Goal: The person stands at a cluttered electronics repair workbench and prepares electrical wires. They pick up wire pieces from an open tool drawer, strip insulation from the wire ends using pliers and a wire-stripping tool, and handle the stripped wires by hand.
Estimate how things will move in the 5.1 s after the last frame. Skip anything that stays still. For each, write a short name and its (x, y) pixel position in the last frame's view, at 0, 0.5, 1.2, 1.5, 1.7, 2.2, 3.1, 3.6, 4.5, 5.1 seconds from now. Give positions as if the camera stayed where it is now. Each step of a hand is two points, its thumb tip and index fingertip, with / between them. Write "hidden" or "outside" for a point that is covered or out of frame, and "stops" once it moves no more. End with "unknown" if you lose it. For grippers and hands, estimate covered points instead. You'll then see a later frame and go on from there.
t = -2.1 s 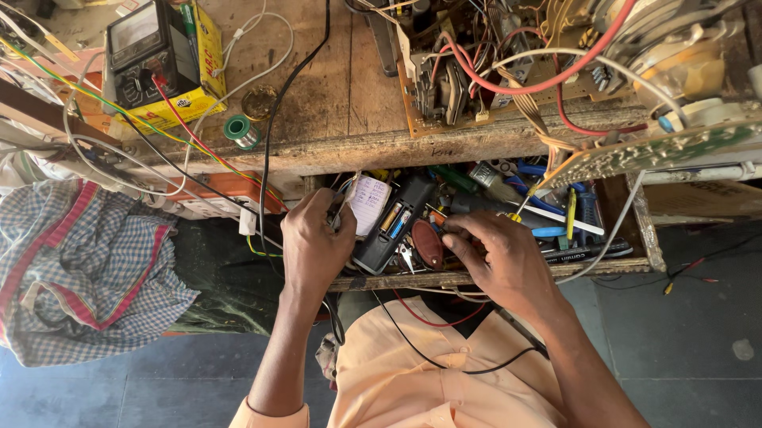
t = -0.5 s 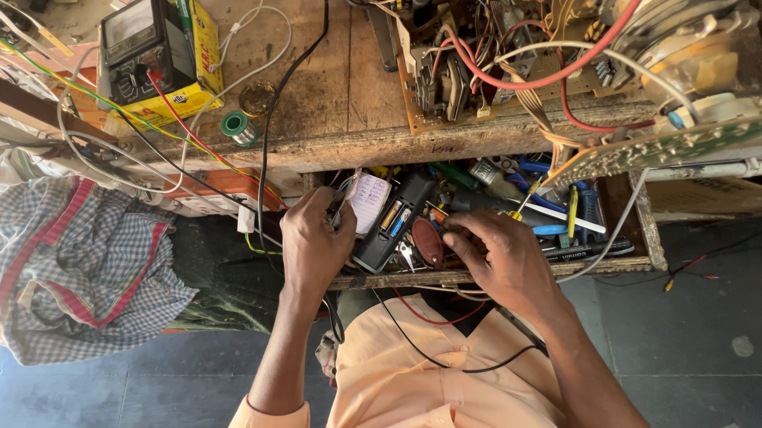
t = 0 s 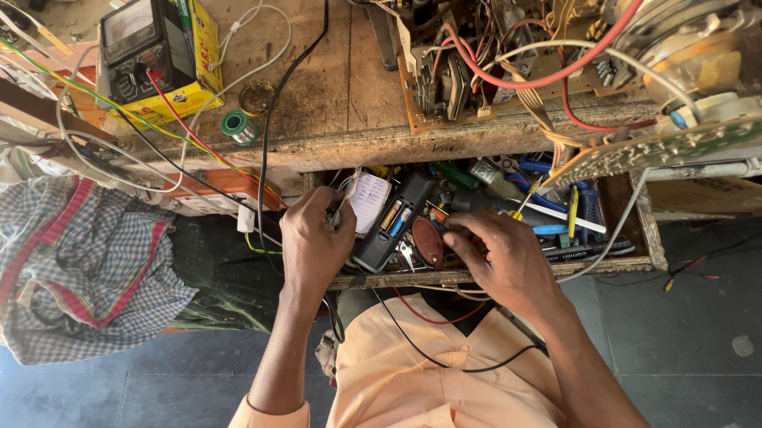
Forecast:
small flat box with a picture lid and white handwritten label: (368, 201) (368, 198) (371, 198) (371, 199) (371, 201) (368, 204) (349, 152) (322, 141) hidden hidden
left hand: (346, 202)/(338, 199) (346, 199)/(339, 196) (349, 197)/(341, 196) (350, 199)/(344, 193) (350, 202)/(344, 195) (349, 205)/(341, 198) (353, 169)/(343, 159) (327, 163)/(319, 146) (306, 167)/(314, 153) (349, 200)/(361, 196)
right hand: (447, 237)/(451, 224) (446, 234)/(452, 219) (447, 234)/(453, 219) (449, 236)/(454, 220) (448, 238)/(454, 221) (446, 241)/(451, 226) (425, 196)/(432, 181) (394, 184)/(401, 168) (379, 197)/(386, 181) (384, 205)/(381, 177)

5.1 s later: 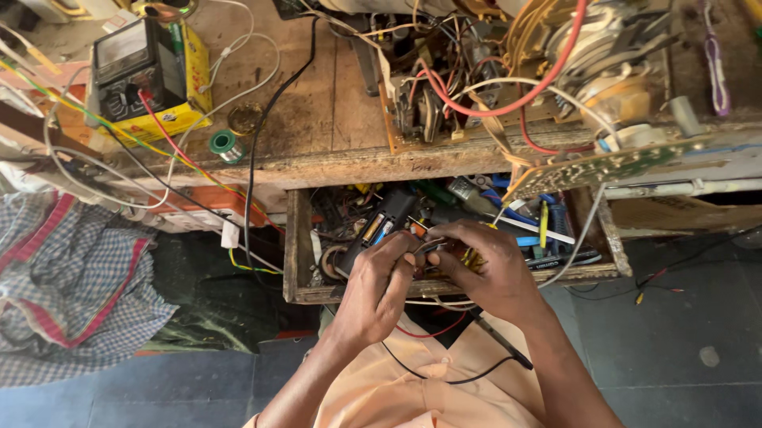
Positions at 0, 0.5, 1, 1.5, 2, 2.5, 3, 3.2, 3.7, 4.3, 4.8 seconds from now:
black cable with blue and brown wire ends: (426, 244) (428, 252) (422, 249) (444, 253) (439, 251) (432, 265) (429, 274) (427, 276) (433, 270) (433, 272) (443, 272)
small metal wire stripper: hidden hidden hidden hidden hidden hidden (409, 285) (410, 288) (414, 299) (425, 303) (420, 302)
left hand: (407, 256)/(416, 251) (407, 256)/(420, 256) (404, 241)/(405, 231) (431, 263)/(427, 263) (425, 260)/(420, 267) (428, 272)/(412, 283) (444, 283)/(410, 294) (449, 283)/(415, 294) (441, 282)/(421, 279) (473, 307)/(421, 304) (467, 309)/(419, 305)
right hand: (434, 257)/(431, 230) (447, 242)/(450, 244) (447, 250)/(452, 250) (461, 232)/(464, 235) (460, 243)/(455, 231) (447, 264)/(442, 250) (446, 277)/(448, 268) (451, 276)/(449, 265) (442, 273)/(446, 254) (442, 283)/(443, 257) (469, 262)/(464, 253)

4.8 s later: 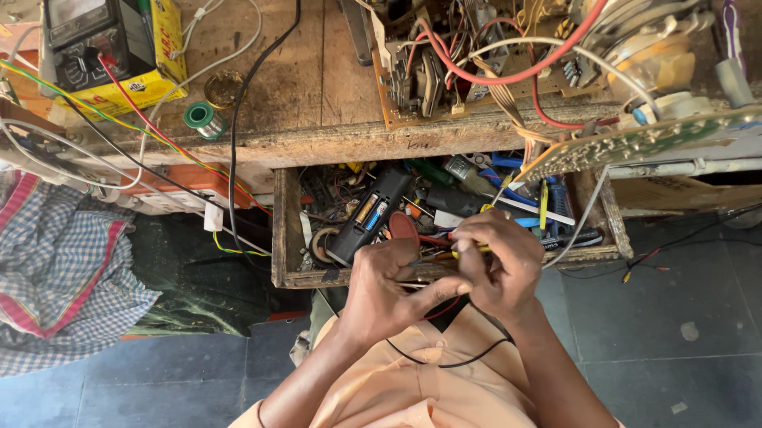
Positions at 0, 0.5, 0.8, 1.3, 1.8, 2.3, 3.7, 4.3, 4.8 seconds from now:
black cable with blue and brown wire ends: (436, 253) (429, 253) (432, 253) (393, 223) (426, 241) (435, 257) (421, 233) (373, 214) (404, 226)
left hand: (460, 291)/(412, 287) (465, 286)/(408, 280) (459, 281)/(412, 286) (392, 220)/(403, 243) (426, 247)/(409, 257) (467, 298)/(415, 286) (419, 244)/(408, 261) (387, 220)/(378, 242) (413, 229)/(413, 246)
right hand: (463, 243)/(458, 234) (440, 250)/(440, 239) (443, 271)/(443, 244) (446, 260)/(445, 239) (440, 251)/(440, 240) (446, 261)/(446, 253) (435, 242)/(436, 235) (445, 242)/(447, 240) (430, 241)/(434, 233)

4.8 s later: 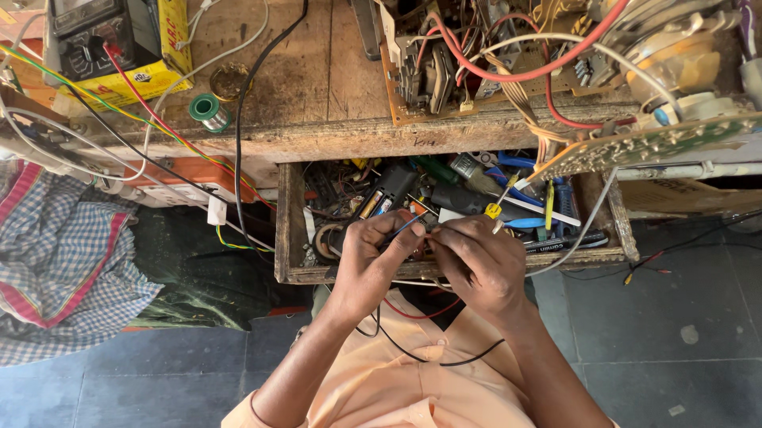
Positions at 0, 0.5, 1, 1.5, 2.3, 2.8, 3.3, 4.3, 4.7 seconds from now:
black cable with blue and brown wire ends: (408, 225) (419, 228) (430, 236) (432, 239) (431, 241) (438, 238) (441, 234) (452, 228) (446, 235)
left hand: (418, 228)/(417, 244) (425, 238)/(419, 250) (428, 247)/(420, 258) (423, 238)/(426, 250) (407, 247)/(418, 256) (421, 252)/(430, 248) (427, 253)/(432, 241) (424, 238)/(430, 238) (424, 242)/(427, 247)
right hand: (434, 240)/(439, 232) (452, 251)/(454, 255) (451, 243)/(454, 220) (447, 246)/(446, 237) (448, 242)/(448, 236) (459, 238)/(467, 200) (459, 240)/(476, 195) (484, 223)/(515, 194) (469, 236)/(465, 211)

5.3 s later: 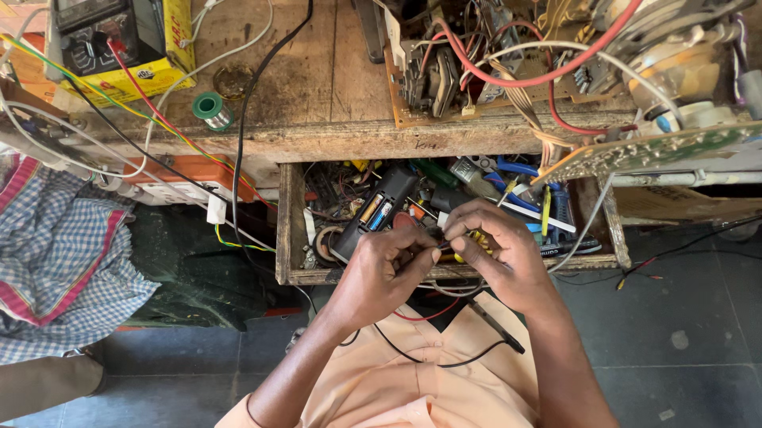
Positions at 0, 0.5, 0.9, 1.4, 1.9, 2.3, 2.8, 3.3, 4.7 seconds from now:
black cable with blue and brown wire ends: (443, 246) (419, 264) (431, 241) (459, 232) (454, 250) (455, 250) (295, 234) (326, 320) (267, 233)
left hand: (430, 254)/(430, 250) (405, 265)/(407, 274) (397, 256)/(400, 262) (434, 250)/(440, 248) (436, 265)/(437, 270) (441, 265)/(439, 268) (286, 259)/(283, 256) (321, 330)/(321, 324) (256, 253)/(262, 256)
right hand: (449, 244)/(454, 239) (437, 263)/(433, 254) (477, 227)/(472, 219) (446, 247)/(444, 237) (468, 237)/(464, 237) (487, 230)/(479, 229) (528, 260)/(527, 263) (499, 300)/(484, 297) (444, 282)/(450, 258)

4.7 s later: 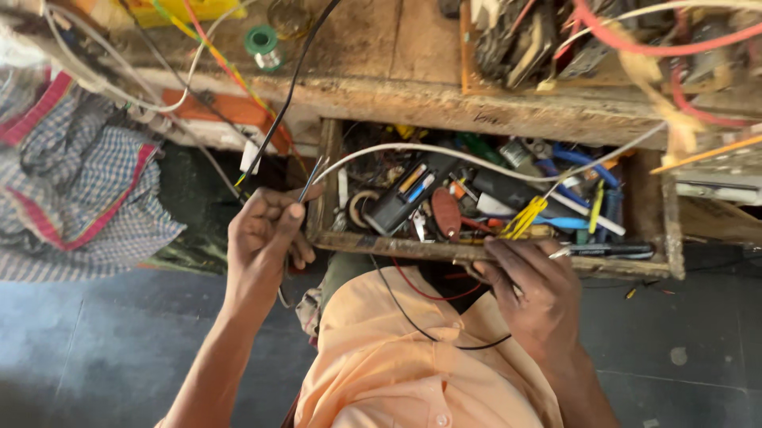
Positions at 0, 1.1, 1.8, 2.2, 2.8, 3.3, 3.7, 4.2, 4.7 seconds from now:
black cable with blue and brown wire ends: (307, 188) (482, 296) (475, 290) (475, 288) (476, 282) (474, 281) (467, 289) (474, 303) (471, 299)
wooden tool drawer: (494, 196) (483, 249) stops
left hand: (295, 207)/(299, 211) (470, 306)/(466, 297) (468, 300)/(463, 295) (464, 296)/(460, 295) (465, 293)/(463, 294) (462, 292)/(462, 295) (463, 299)/(460, 306) (463, 307)/(461, 308) (460, 303)/(456, 304)
right hand: (480, 264)/(492, 241) (493, 301)/(490, 288) (480, 298)/(481, 277) (487, 296)/(482, 284) (496, 290)/(490, 284) (499, 287)/(490, 270) (485, 293)/(482, 284) (487, 299)/(487, 299) (484, 296)/(482, 287)

